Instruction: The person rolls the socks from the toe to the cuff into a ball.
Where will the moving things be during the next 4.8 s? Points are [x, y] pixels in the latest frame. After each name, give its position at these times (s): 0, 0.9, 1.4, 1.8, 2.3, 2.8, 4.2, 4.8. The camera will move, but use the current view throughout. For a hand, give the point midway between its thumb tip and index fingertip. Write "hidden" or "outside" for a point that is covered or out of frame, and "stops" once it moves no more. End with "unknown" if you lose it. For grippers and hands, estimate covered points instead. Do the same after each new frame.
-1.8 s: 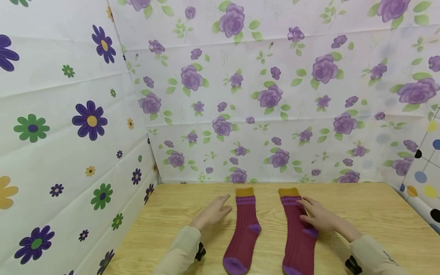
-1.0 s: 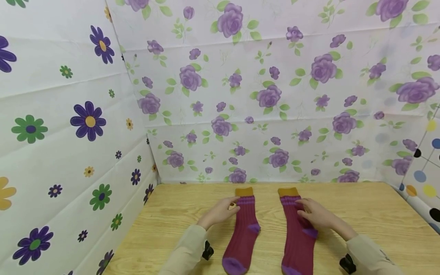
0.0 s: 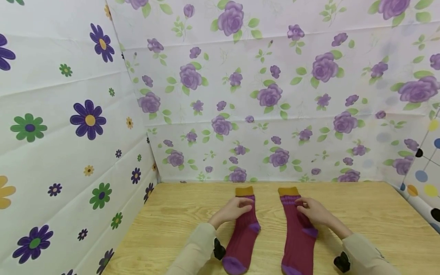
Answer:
left hand: [250, 202] [261, 208] [268, 210] [271, 210] [277, 212] [281, 214] [281, 211] [285, 216]
right hand: [291, 203] [295, 201] [298, 199] [297, 199] [293, 200] [290, 200] [284, 192] [286, 188]

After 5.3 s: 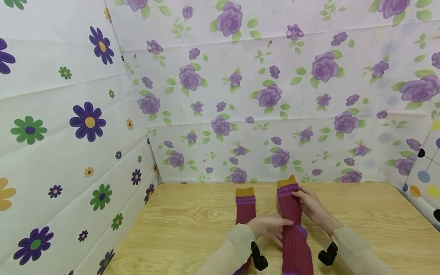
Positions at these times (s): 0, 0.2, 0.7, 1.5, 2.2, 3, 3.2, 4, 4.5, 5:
maroon sock with mustard cuff and purple toe: [294, 228] [293, 228] [290, 227] [287, 225] [283, 226] [280, 226] [279, 225] [274, 225] [270, 226] [263, 225]
left hand: [289, 223] [289, 228] [287, 233] [278, 235] [275, 232] [272, 234] [268, 233] [266, 236] [259, 237] [251, 232]
right hand: [287, 188] [287, 188] [288, 186] [289, 183] [284, 184] [283, 184] [281, 184] [276, 186] [272, 189] [268, 187]

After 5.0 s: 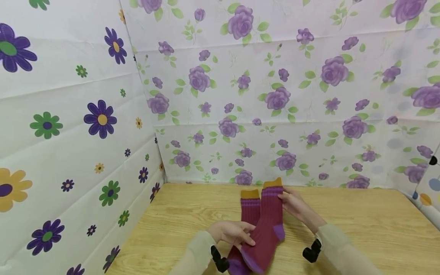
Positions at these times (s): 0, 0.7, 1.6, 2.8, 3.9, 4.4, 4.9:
maroon sock with mustard cuff and purple toe: [269, 228] [262, 227] [254, 227] [250, 227] [250, 229] stops
left hand: [256, 234] [249, 237] [241, 240] [236, 250] [231, 248] stops
right hand: [274, 189] [269, 188] [258, 188] [251, 190] [250, 198] [251, 198] [251, 202]

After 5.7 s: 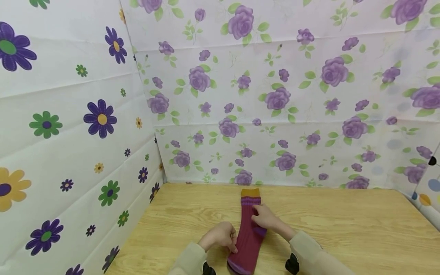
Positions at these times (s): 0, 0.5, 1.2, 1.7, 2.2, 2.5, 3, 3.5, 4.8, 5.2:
left hand: [232, 245] [237, 237] [242, 229] [240, 232] [240, 238] [240, 239] [238, 246] [235, 254] [236, 267] [236, 261]
right hand: [249, 209] [249, 214] [250, 217] [250, 224] [247, 230] [245, 237] [240, 249] [237, 259] [233, 274] [234, 267]

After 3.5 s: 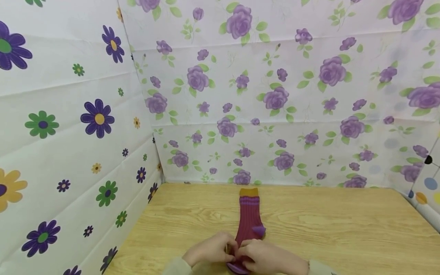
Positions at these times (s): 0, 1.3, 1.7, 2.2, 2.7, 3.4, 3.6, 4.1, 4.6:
left hand: [234, 254] [235, 267] [235, 261] [233, 259] [234, 264] [233, 261] [236, 259] [238, 254] [238, 252]
right hand: [236, 258] [232, 274] [233, 267] [236, 261] [238, 260] unknown

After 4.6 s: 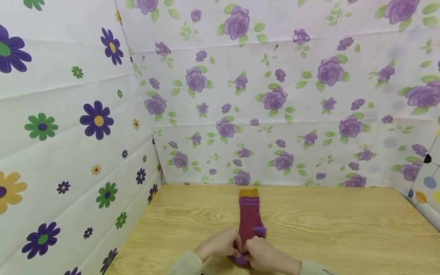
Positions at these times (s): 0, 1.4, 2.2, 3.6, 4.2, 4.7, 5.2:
left hand: [238, 253] [235, 243] [238, 248] [241, 246] [239, 240] [243, 239] [243, 239]
right hand: [243, 256] [240, 254] [247, 256] [246, 247] [248, 249] [251, 248] [251, 246]

